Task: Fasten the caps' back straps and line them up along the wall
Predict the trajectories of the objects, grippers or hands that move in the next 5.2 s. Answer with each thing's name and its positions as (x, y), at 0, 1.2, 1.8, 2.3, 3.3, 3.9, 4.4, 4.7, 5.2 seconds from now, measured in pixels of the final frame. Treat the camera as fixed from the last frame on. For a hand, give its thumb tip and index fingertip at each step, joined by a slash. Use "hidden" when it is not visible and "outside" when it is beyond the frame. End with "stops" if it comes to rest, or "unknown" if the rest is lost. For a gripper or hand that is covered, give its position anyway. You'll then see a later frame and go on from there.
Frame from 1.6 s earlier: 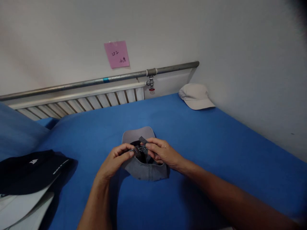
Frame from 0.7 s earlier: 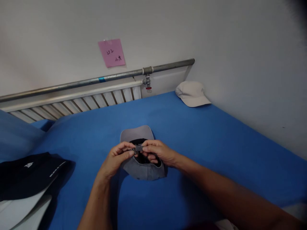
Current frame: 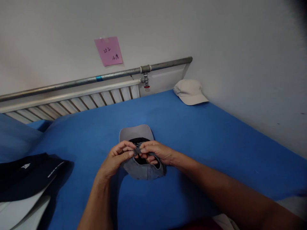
left hand: (134, 152)/(135, 148) (135, 153)/(137, 150) (134, 155)/(136, 150) (138, 156)/(136, 150) (140, 157)/(138, 150) (137, 163)/(138, 160) (139, 156)/(138, 155) (141, 158)/(139, 156) (142, 157)/(140, 156)
right hand: (141, 152)/(142, 152) (142, 153)/(141, 154) (142, 155)/(142, 155) (141, 148)/(139, 149) (140, 155)/(140, 153) (142, 150)/(143, 150) (142, 153)/(142, 153) (143, 156)/(144, 153) (146, 156)/(146, 155)

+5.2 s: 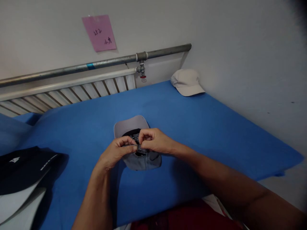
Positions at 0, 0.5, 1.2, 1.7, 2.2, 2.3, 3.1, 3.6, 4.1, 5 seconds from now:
left hand: (138, 147)/(136, 146) (139, 149)/(138, 146) (139, 151)/(137, 146) (135, 145)/(132, 140) (132, 144)/(133, 144) (133, 143)/(133, 145) (128, 148)/(126, 149) (134, 147)/(134, 144) (134, 147)/(137, 140) (136, 147)/(135, 152)
right hand: (142, 146)/(142, 145) (141, 148)/(141, 146) (138, 147)/(141, 144) (137, 148)/(134, 142) (136, 147)/(132, 142) (136, 148)/(132, 142) (140, 150)/(133, 145) (141, 149)/(133, 144) (142, 145)/(139, 142) (143, 140)/(145, 138)

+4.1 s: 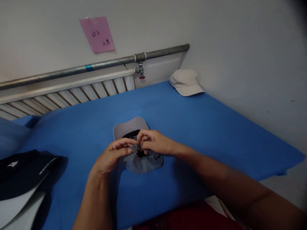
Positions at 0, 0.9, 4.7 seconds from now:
gray embroidered baseball cap: (137, 146) (138, 145) (126, 154)
left hand: (133, 149)/(136, 142) (136, 149)/(135, 154) unknown
right hand: (141, 146)/(138, 143) (143, 142)/(144, 140) (146, 135)/(144, 132)

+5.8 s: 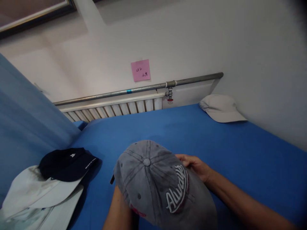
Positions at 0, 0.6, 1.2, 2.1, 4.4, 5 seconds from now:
gray embroidered baseball cap: (163, 187) (170, 158) (165, 164) (158, 168) (194, 111) (194, 112)
right hand: (183, 166)/(176, 162) (183, 147)/(181, 147) (183, 145)/(179, 147) (183, 148)/(179, 149) (203, 114)/(200, 114) (206, 120)/(210, 117)

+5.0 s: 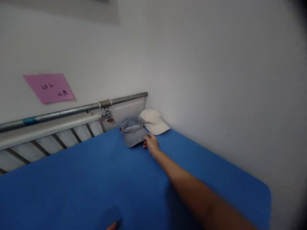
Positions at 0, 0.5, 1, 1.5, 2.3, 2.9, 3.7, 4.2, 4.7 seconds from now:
dark navy baseball cap: hidden hidden hidden hidden outside (122, 213) (117, 217) (104, 227) outside
right hand: (144, 137)/(147, 132) (149, 136)/(150, 133) (140, 166)/(138, 164) (118, 205)/(116, 207) (120, 206)/(118, 207) (125, 219)/(114, 208) (124, 216)/(122, 222) outside outside

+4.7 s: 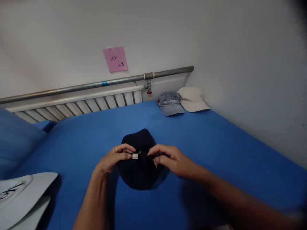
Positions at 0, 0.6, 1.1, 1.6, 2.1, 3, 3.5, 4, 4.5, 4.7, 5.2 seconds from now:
dark navy baseball cap: (141, 160) (142, 158) (140, 158) (138, 159) (139, 156) (142, 154) stops
left hand: (132, 155)/(134, 150) (135, 157)/(135, 153) (131, 151)/(130, 146) (129, 151)/(129, 146) (129, 149)/(129, 144) (130, 149)/(129, 146) (131, 148)/(129, 147) (132, 147)/(130, 147) stops
right hand: (156, 160)/(149, 159) (164, 121)/(166, 123) (152, 135)/(153, 137) (134, 151)/(131, 147) (144, 142)/(143, 138) (141, 150)/(139, 146) stops

